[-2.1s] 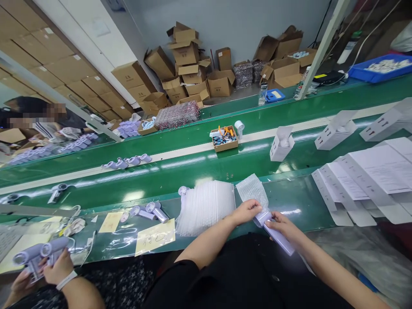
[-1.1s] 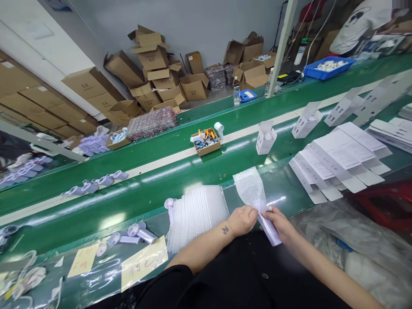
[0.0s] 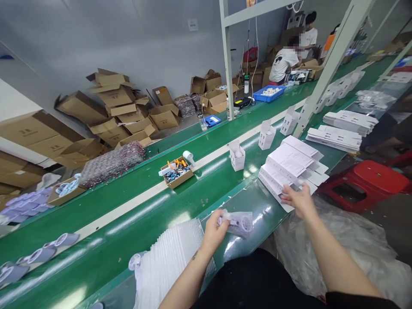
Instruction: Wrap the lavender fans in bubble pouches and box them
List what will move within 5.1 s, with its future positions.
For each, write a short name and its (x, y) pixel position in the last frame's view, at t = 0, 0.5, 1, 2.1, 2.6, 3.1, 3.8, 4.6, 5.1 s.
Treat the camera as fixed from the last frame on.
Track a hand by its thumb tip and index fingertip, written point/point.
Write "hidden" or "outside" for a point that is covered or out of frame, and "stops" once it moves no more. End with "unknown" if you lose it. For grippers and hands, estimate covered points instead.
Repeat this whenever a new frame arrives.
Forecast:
lavender handheld fan: (237, 223) (206, 213) (211, 218) hidden hidden hidden hidden hidden hidden
clear bubble pouch: (236, 223) (205, 214) (209, 218) hidden hidden hidden hidden hidden hidden
small white product box: (276, 189) (248, 195) (221, 217) (222, 167) stops
lavender handheld fan: (136, 264) (136, 264) (136, 264) (136, 264) (125, 272) (215, 216) (228, 252) (238, 258) (239, 240)
clear bubble pouch: hidden hidden hidden hidden hidden (193, 246) (207, 231) (207, 223) (207, 228)
left hand: (229, 218)/(229, 216) (189, 211)/(189, 210) (202, 227)/(202, 219) (119, 296)/(123, 290) (129, 280)/(130, 278) (205, 278)/(204, 272) (216, 241)/(216, 242) (214, 250)/(218, 248) (207, 246)/(210, 244)
right hand: (280, 186)/(290, 183) (247, 213)/(251, 209) (224, 227)/(221, 216) unknown

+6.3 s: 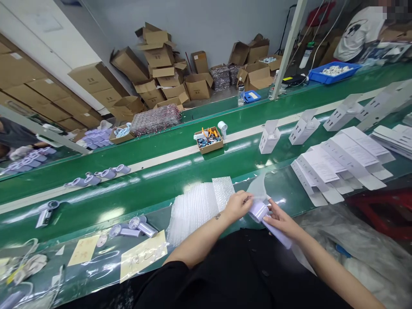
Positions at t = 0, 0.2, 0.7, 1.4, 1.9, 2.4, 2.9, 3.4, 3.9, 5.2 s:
lavender handheld fan: (269, 222) (268, 225) (267, 220) (267, 219) (267, 223) (271, 219) (270, 208) (281, 203) (266, 194) (270, 177)
clear bubble pouch: (257, 190) (258, 202) (259, 205) (255, 194) (253, 185) (256, 190) (271, 207) (281, 203) (265, 196) (269, 177)
small white product box: (308, 182) (308, 182) (308, 182) (308, 182) (308, 182) (308, 182) (308, 182) (308, 182) (312, 170) (275, 171)
left hand: (250, 198)/(253, 197) (251, 194)/(253, 195) (250, 201)/(254, 203) (254, 207)/(255, 208) (248, 208)/(250, 199) (263, 215)/(263, 213) (268, 204)/(266, 203) (286, 214)/(285, 194) (263, 190)/(261, 181) (276, 196)/(270, 182)
right hand: (265, 216)/(267, 197) (266, 219)/(268, 198) (263, 214)/(257, 208) (265, 215)/(259, 207) (260, 211)/(258, 203) (266, 204)/(270, 205) (280, 206)/(278, 200) (283, 196)/(283, 200) (324, 179)/(326, 184) (274, 185)/(274, 176)

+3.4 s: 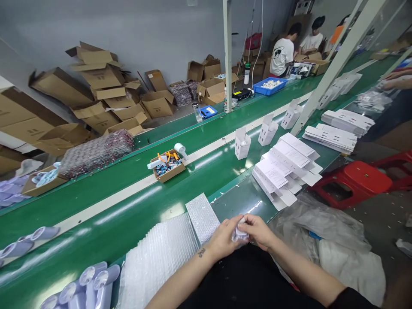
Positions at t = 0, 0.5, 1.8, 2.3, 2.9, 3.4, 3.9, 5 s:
lavender handheld fan: (240, 232) (222, 227) (227, 202) hidden hidden hidden hidden hidden
clear bubble pouch: (240, 232) (223, 228) (226, 203) hidden hidden hidden hidden hidden
small white product box: (267, 189) (266, 180) (233, 197) (235, 147) stops
lavender handheld fan: (105, 286) (105, 286) (105, 286) (102, 293) (124, 269) (234, 214) (234, 233) (236, 242)
clear bubble pouch: (203, 216) (203, 216) (203, 216) (203, 216) (203, 216) (205, 220) (205, 218) (216, 210)
left hand: (245, 245)/(242, 219) (218, 225)/(216, 213) (235, 223)/(228, 208) (105, 288)/(113, 285) (111, 289)/(114, 297) (210, 242)/(210, 240) (208, 226)/(212, 227) (213, 242)/(214, 236)
right hand: (240, 224)/(242, 225) (274, 191)/(278, 194) (233, 209)/(232, 199) unknown

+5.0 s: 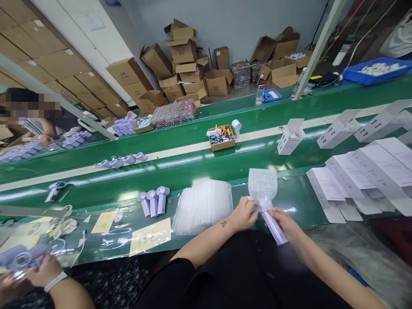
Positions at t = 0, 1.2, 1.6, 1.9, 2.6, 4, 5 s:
lavender handheld fan: (272, 222) (306, 200) (283, 188) (278, 179) (264, 181) (277, 191) hidden
clear bubble pouch: (263, 187) (291, 206) (265, 193) (261, 180) (251, 180) (262, 194) hidden
small white product box: (324, 195) (324, 195) (313, 194) (274, 192) (251, 187) (249, 193) (244, 192)
left hand: (255, 210)/(257, 206) (288, 207)/(291, 203) (262, 184)/(257, 186) (255, 174)/(254, 175) (246, 181)/(247, 180) (264, 201)/(260, 190) (256, 198)/(254, 194)
right hand: (266, 210)/(271, 213) (315, 196)/(317, 199) (317, 203)/(320, 210) (286, 202)/(286, 198) (261, 198)/(260, 186) (254, 209)/(252, 185) (256, 198)/(250, 181)

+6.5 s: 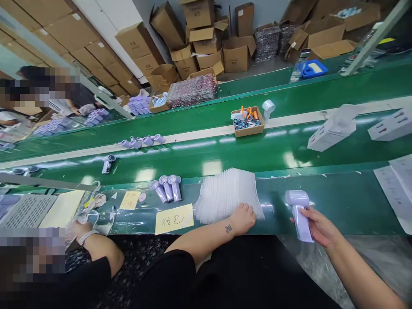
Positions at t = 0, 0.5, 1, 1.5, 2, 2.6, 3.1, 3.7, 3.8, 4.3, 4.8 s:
lavender handheld fan: (299, 214) (294, 238) (316, 232) (315, 232) (319, 230) (318, 225) (344, 227) (338, 209) (332, 206) (352, 198) (351, 196)
clear bubble pouch: (250, 194) (262, 194) (297, 188) (292, 192) (287, 195) (294, 187) (335, 222) (330, 207) (325, 204) (331, 193) (330, 191)
small white product box: (394, 197) (394, 197) (394, 197) (394, 197) (394, 197) (394, 197) (394, 197) (394, 197) (394, 197) (322, 185) (299, 182)
left hand: (251, 219)/(251, 219) (269, 211)/(269, 214) (281, 218)/(285, 215) (299, 206)/(291, 204) (299, 210)/(291, 208) (298, 219)/(300, 219) (316, 217)/(320, 212) (325, 200)/(321, 200) (322, 207)/(317, 202) (320, 183)/(296, 173) (324, 189)/(306, 184)
right hand: (299, 210)/(298, 205) (288, 231)/(283, 220) (306, 224)/(305, 213) (308, 222)/(305, 216) (310, 221)/(305, 220) (307, 213)/(311, 212) (346, 222)/(351, 229) outside outside (352, 210)/(357, 198) (335, 200)/(342, 184)

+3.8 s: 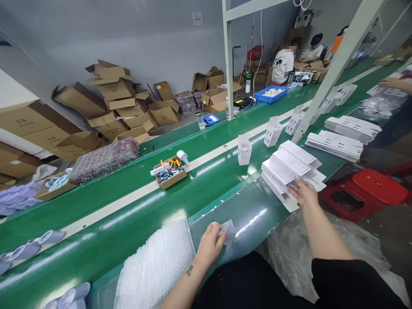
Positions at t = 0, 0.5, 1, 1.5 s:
lavender handheld fan: (224, 233) (204, 231) (208, 227) (210, 215)
clear bubble pouch: (225, 232) (203, 231) (207, 226) (208, 215)
small white product box: (278, 191) (238, 206) (224, 211) (225, 216)
left hand: (224, 235)/(224, 232) (187, 230)/(179, 224) (198, 230)/(190, 230) (198, 210)/(191, 211)
right hand: (296, 177)/(304, 180) (238, 227)/(238, 215) (229, 224)/(228, 209) (229, 233)/(225, 209)

